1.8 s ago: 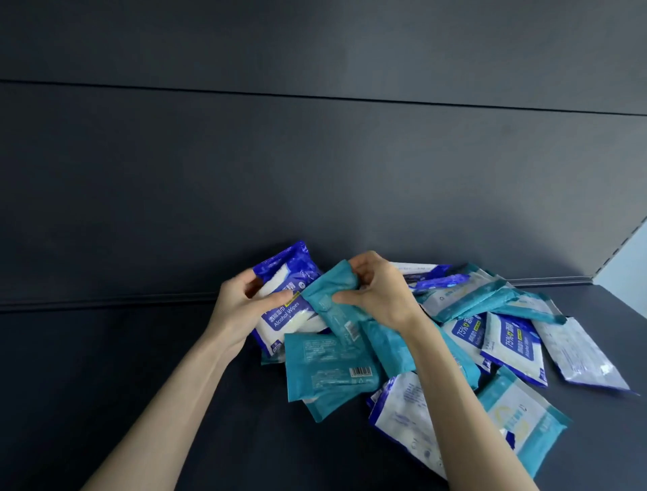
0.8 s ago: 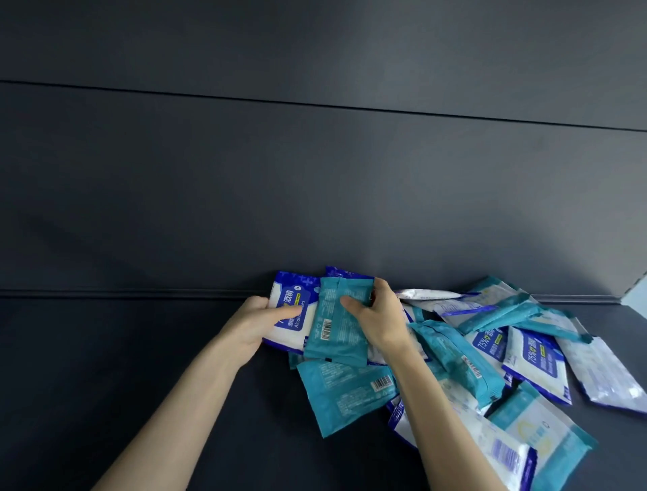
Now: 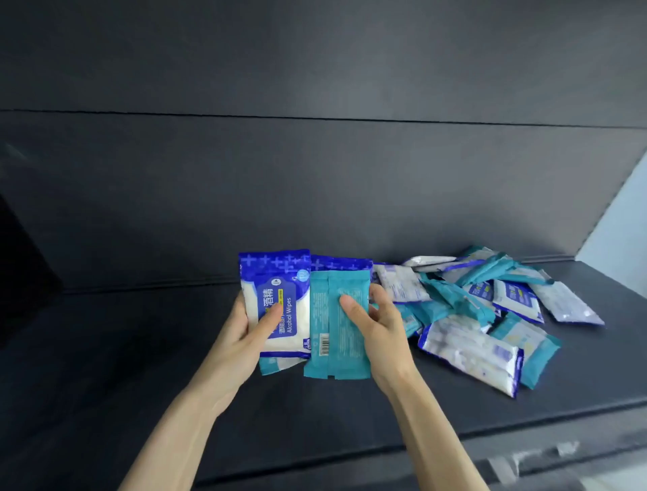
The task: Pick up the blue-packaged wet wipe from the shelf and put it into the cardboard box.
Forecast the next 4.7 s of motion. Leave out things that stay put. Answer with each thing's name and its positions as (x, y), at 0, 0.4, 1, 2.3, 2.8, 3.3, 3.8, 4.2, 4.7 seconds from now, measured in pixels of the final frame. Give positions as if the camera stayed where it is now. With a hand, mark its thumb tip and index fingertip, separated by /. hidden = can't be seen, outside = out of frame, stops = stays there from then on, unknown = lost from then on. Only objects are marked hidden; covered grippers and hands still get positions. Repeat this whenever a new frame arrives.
blue and white alcohol wipe packs: (276, 307) (334, 478) hidden outside outside outside stops
teal and blue wipe packs: (339, 323) outside hidden outside outside outside stops
left hand: (285, 305)/(280, 280) (344, 467)/(354, 436) unknown
right hand: (342, 296)/(341, 289) outside/(446, 472) unknown

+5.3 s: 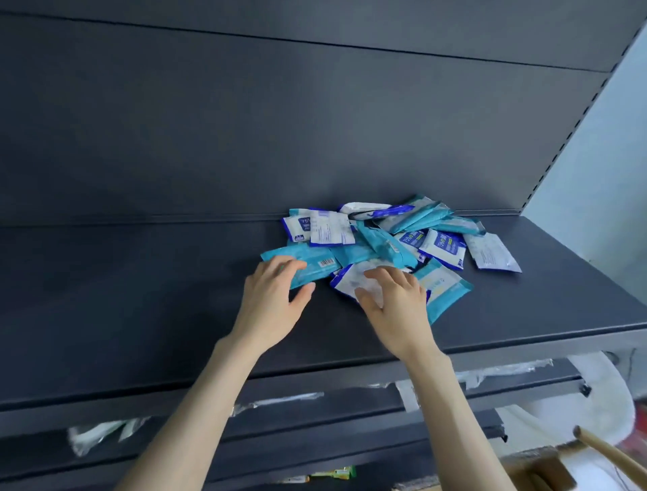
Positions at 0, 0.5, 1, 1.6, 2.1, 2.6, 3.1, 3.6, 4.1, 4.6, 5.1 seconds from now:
teal and blue wipe packs: (303, 262) (298, 276) (288, 228) (283, 240) (271, 235) (374, 481) outside outside outside outside outside
white wipe packs with blue edges: (369, 282) (359, 298) (350, 239) (325, 235) (343, 232) outside hidden outside outside outside outside
left hand: (308, 282)/(300, 263) (314, 282)/(289, 259) (293, 212)/(284, 219) (298, 229)/(295, 222) (283, 222)/(273, 202) (395, 472)/(395, 419) outside outside outside outside outside
right hand: (359, 285)/(365, 269) (340, 275)/(371, 261) (346, 217)/(367, 212) (317, 226)/(338, 212) (334, 227)/(342, 214) outside unknown

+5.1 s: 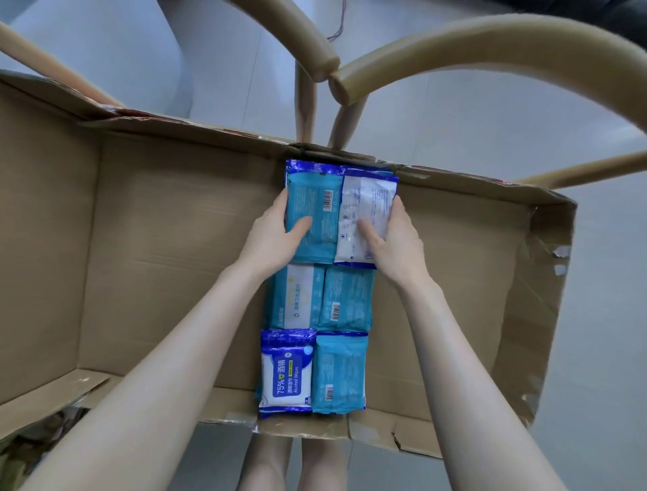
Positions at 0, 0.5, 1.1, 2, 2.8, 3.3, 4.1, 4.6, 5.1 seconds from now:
left hand: (310, 211)/(302, 183) (142, 410)/(142, 342) unknown
right hand: (356, 213)/(382, 195) (275, 347)/(287, 274) unknown

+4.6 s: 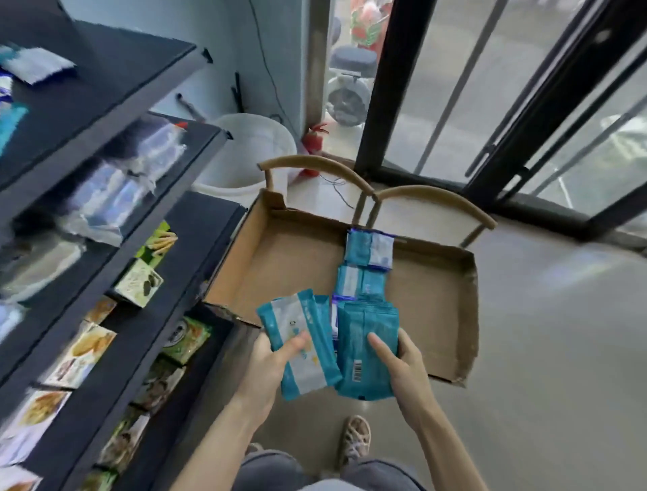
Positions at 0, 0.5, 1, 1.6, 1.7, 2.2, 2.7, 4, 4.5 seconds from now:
teal wipe packs with white stripe: (298, 342) (379, 339) (357, 290) (352, 279) stops
plain teal wipe packs: (367, 348) (427, 347) (386, 297) (376, 284) stops
left hand: (306, 335)/(308, 318) (380, 331)/(372, 322) (358, 282)/(353, 282) (356, 272)/(341, 265) (357, 270)/(343, 263) (353, 269)/(348, 267) (277, 320)/(269, 313) outside outside
right hand: (369, 337)/(367, 327) (428, 331)/(427, 331) (388, 286)/(393, 288) (376, 273)/(385, 274) (375, 271)/(385, 274) (377, 266)/(380, 263) (313, 290)/(308, 281) outside outside

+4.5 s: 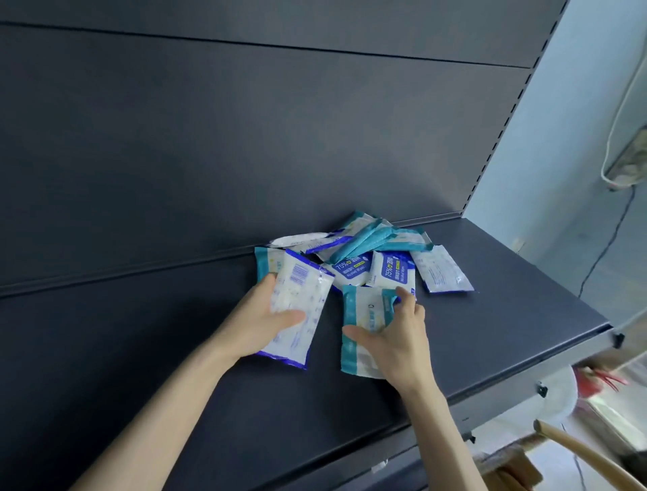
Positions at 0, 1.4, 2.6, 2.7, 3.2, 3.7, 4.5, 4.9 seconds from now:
white wipe packs with blue edges: (296, 308) (270, 276) outside outside hidden outside outside outside
teal and white wipe packs: (370, 330) (328, 270) outside outside hidden outside outside outside
left hand: (304, 311)/(298, 292) (289, 268)/(268, 258) outside outside unknown
right hand: (343, 327)/(393, 283) (309, 269)/(332, 259) outside outside unknown

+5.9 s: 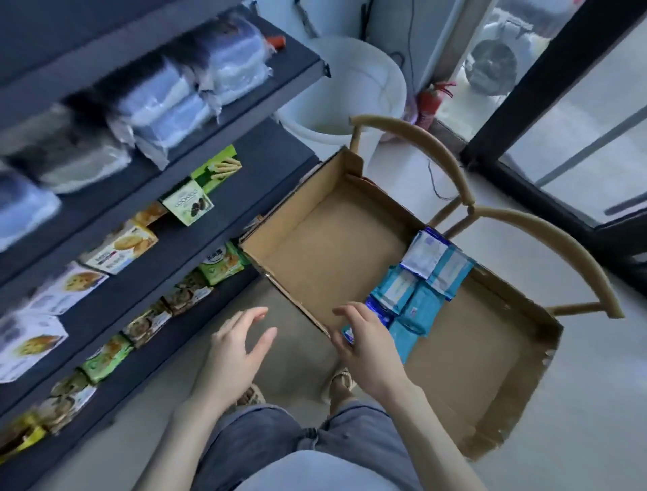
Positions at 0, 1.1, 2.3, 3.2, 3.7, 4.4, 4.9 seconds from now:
teal wipe packs with white stripe: outside outside outside outside outside (38, 193) (361, 388)
teal wipe packs with white stripe: outside outside outside outside outside (155, 198) (447, 437)
left hand: (272, 326)/(270, 306) outside outside outside outside outside/(7, 135) (380, 385)/(377, 361)
right hand: (331, 323)/(332, 308) outside outside outside outside (131, 171)/(150, 150) (464, 424)/(478, 411)

